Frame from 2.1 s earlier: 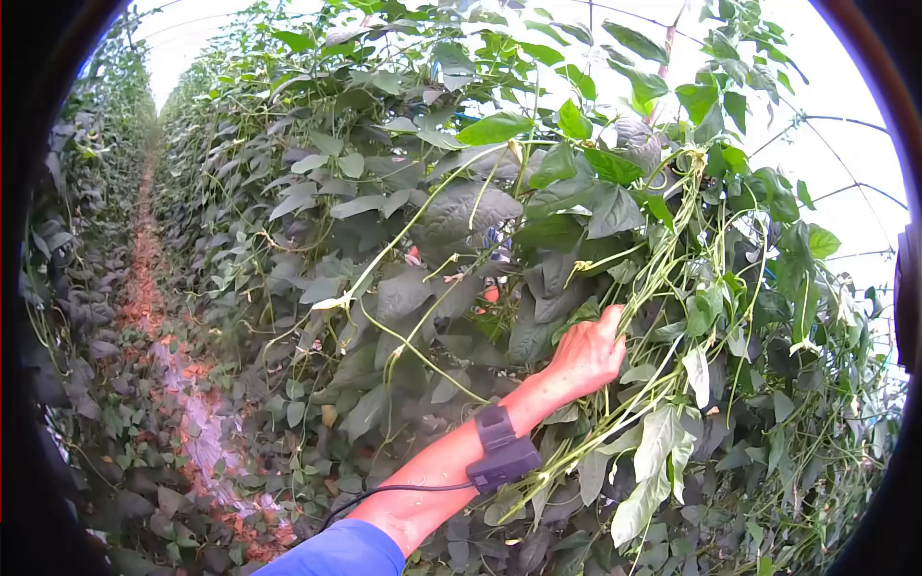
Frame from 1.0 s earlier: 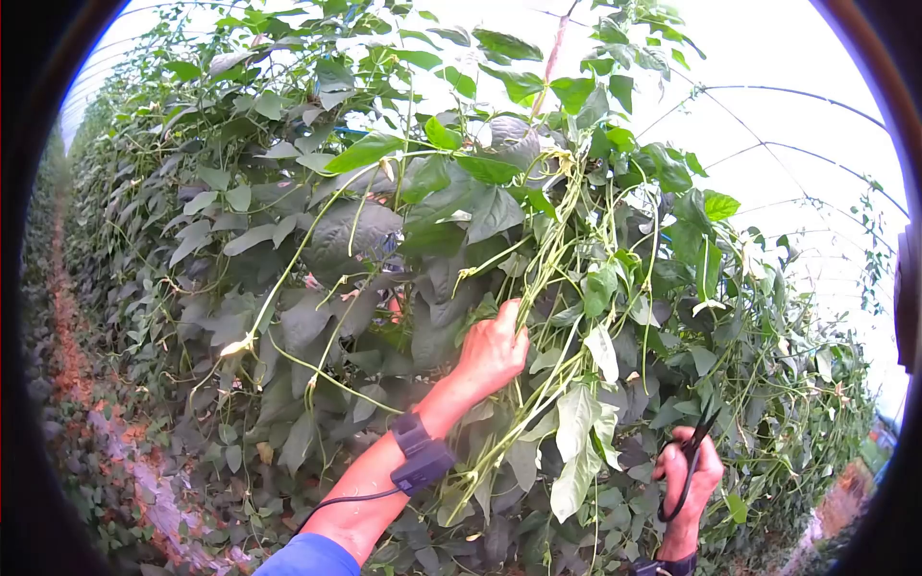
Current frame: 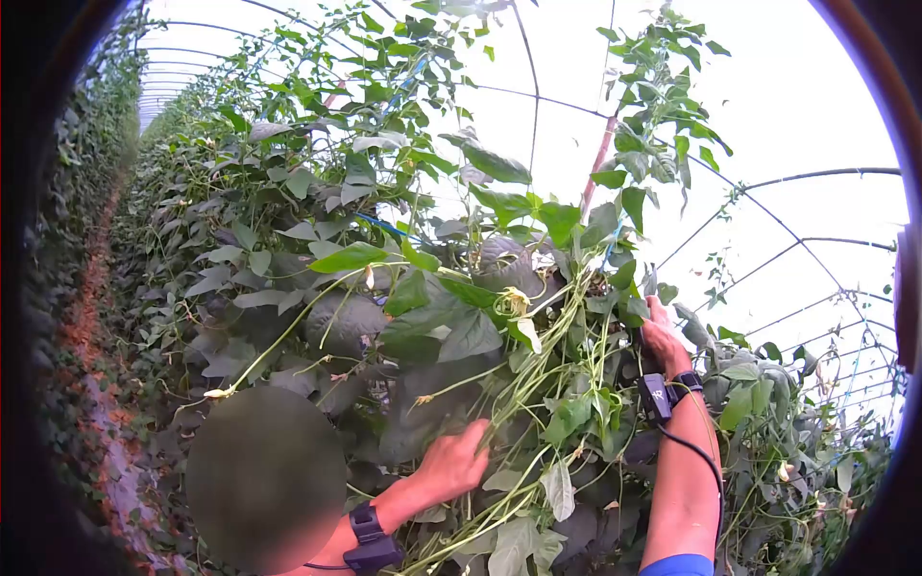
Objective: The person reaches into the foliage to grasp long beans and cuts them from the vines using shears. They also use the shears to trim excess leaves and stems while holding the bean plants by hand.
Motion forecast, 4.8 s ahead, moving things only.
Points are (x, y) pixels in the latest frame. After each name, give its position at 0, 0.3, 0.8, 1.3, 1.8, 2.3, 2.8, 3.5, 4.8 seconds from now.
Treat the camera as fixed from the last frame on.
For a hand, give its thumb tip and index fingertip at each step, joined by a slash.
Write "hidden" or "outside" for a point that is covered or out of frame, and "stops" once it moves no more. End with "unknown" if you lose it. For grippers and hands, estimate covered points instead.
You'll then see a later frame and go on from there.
black shears: (650, 292) (637, 314) (637, 319) (637, 325) (638, 332) (639, 332) (640, 332) (646, 320) (682, 161)
bundle of long green bean stems: (521, 389) (594, 311) stops
thick leafy bean vine bunch: (648, 130) (648, 130) (648, 130) (648, 130) (648, 130) (663, 114) (668, 108) stops
left hand: (486, 452)/(485, 425) (485, 438)/(475, 395) (656, 269)/(649, 264) (642, 198)/(621, 170) (654, 203)/(616, 156) (638, 185)/(628, 181) (634, 158)/(635, 163) (647, 164)/(648, 170) (659, 196)/(654, 186)
right hand: (632, 312)/(643, 303) (626, 316)/(645, 313) (627, 321)/(649, 318) (628, 328)/(651, 320) (627, 336)/(651, 325) (626, 337)/(650, 327) (627, 336)/(652, 326) (639, 321)/(656, 315) (656, 157)/(658, 154)

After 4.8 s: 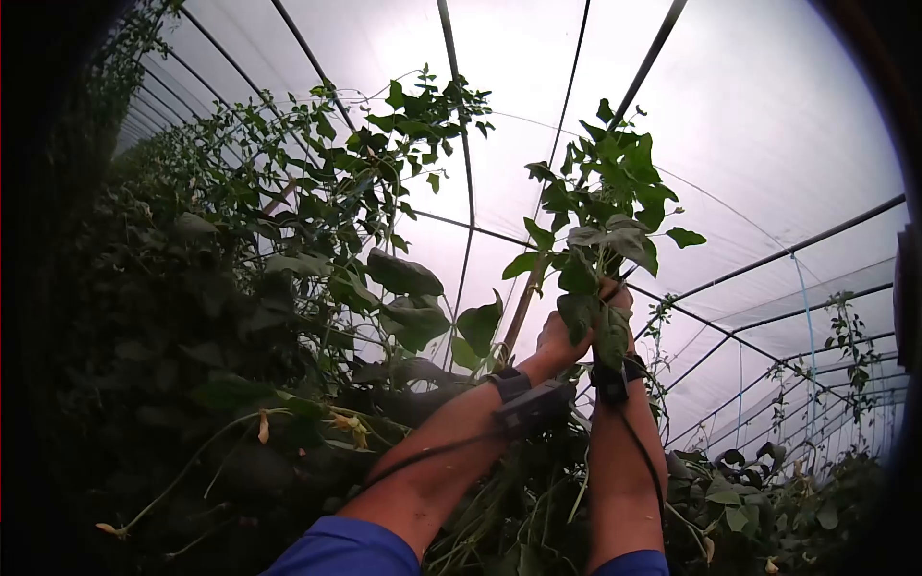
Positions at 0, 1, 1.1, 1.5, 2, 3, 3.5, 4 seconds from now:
black shears: (617, 285) hidden hidden hidden (617, 391) hidden hidden hidden
thick leafy bean vine bunch: (605, 223) (590, 251) (587, 247) (591, 259) (582, 340) hidden hidden hidden
left hand: (593, 328)/(588, 316) (583, 346)/(579, 342) (580, 345)/(576, 345) (585, 369)/(580, 368) (564, 450)/(569, 437) unknown
right hand: (589, 284)/(591, 282) (578, 317)/(586, 297) (576, 310)/(582, 292) (588, 321)/(597, 314) (594, 381)/(596, 393) unknown

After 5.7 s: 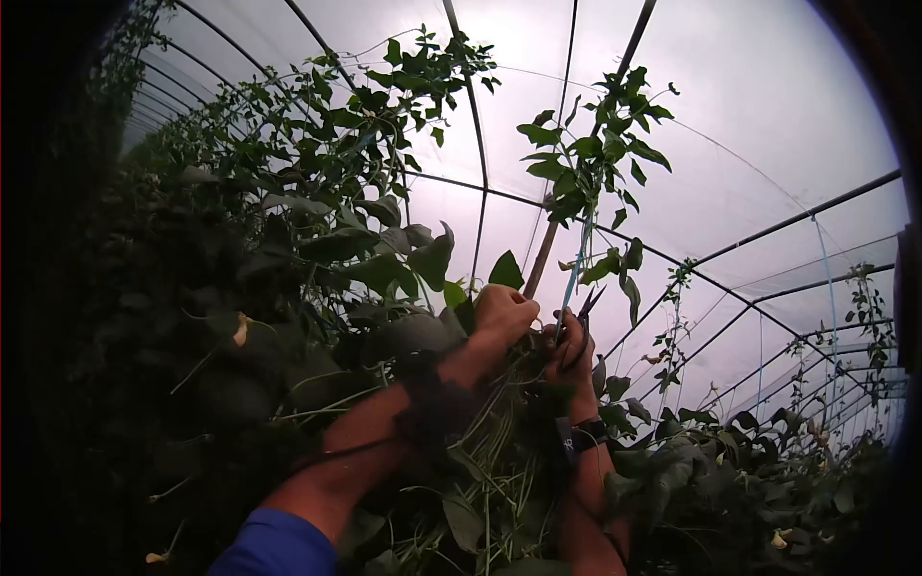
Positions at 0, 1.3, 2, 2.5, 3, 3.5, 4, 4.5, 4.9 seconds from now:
black shears: (582, 317) (586, 319) (587, 319) (574, 328) (609, 254) (598, 215) (617, 283) (625, 310) (625, 341)
slender leafy bean vine bunch: (594, 158) (597, 160) (601, 149) (600, 158) (593, 162) (588, 154) (593, 209) (581, 224) (579, 253)
left hand: (535, 306)/(525, 313) (579, 208)/(572, 216) (588, 215)/(584, 219) (589, 215)/(585, 231) (580, 243)/(569, 236) (583, 233)/(569, 241) (566, 316)/(562, 309) (557, 355)/(548, 351) (548, 395)/(540, 385)
right hand: (558, 324)/(557, 312) (564, 314)/(556, 321) (564, 316)/(556, 325) (553, 321)/(552, 327) (596, 240)/(596, 238) (579, 223)/(582, 212) (595, 263)/(601, 279) (596, 296)/(601, 311) (589, 329)/(598, 331)

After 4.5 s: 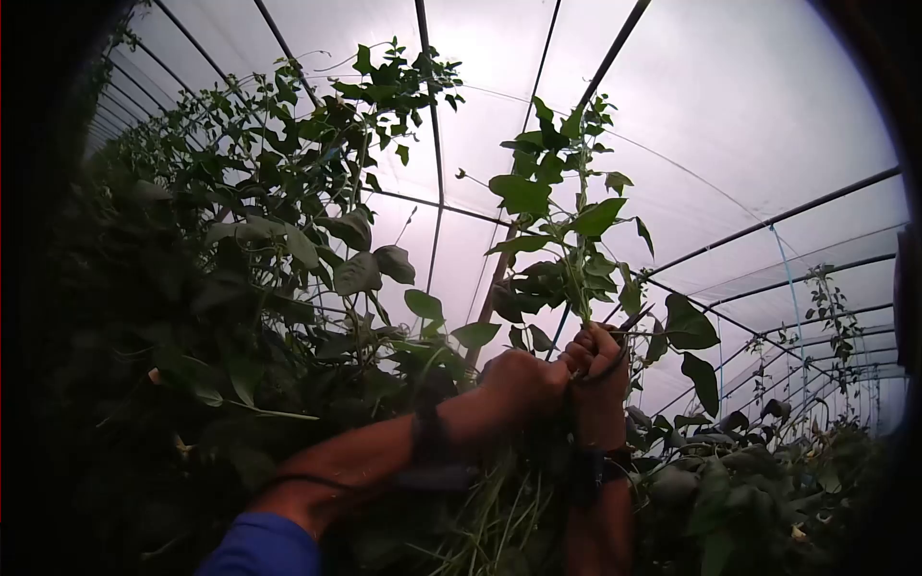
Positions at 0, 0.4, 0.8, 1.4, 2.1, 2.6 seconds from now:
black shears: (619, 334) (626, 365) (650, 343) (652, 511) outside (602, 566)
slender leafy bean vine bunch: (573, 252) (579, 282) (599, 246) (591, 347) (534, 560) (500, 553)
left hand: (555, 382)/(546, 378) (556, 423)/(547, 414) (604, 288)/(605, 304) (599, 408)/(602, 437) outside outside
right hand: (591, 323)/(596, 337) (591, 356)/(598, 357) (616, 346)/(623, 353) (607, 511)/(608, 509) outside (570, 546)/(554, 530)

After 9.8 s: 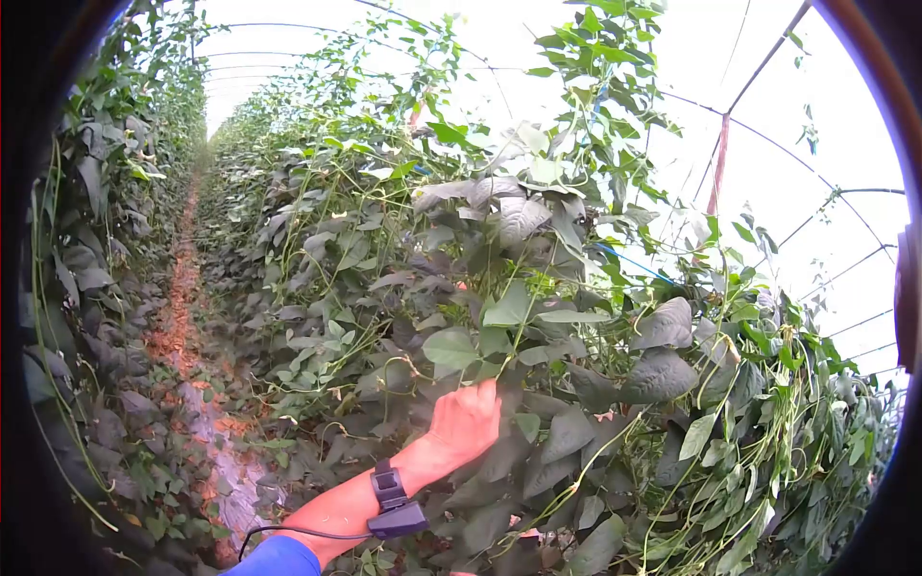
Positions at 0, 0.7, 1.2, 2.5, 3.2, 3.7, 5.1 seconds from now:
black shears: hidden (535, 434) (529, 362) (492, 451) (460, 496) outside outside
long bean shoot with leaves: (504, 363) (495, 390) (479, 401) (465, 477) (426, 513) (357, 481) hidden
left hand: (495, 403)/(489, 393) (483, 424)/(476, 417) (474, 458)/(465, 452) (434, 572)/(424, 554) (344, 569)/(338, 567) (304, 555)/(304, 560) outside/(314, 562)
right hand: outside (509, 453)/(528, 424) (513, 354)/(515, 355) (477, 443)/(481, 435) (449, 494)/(453, 487) outside/(347, 569) outside

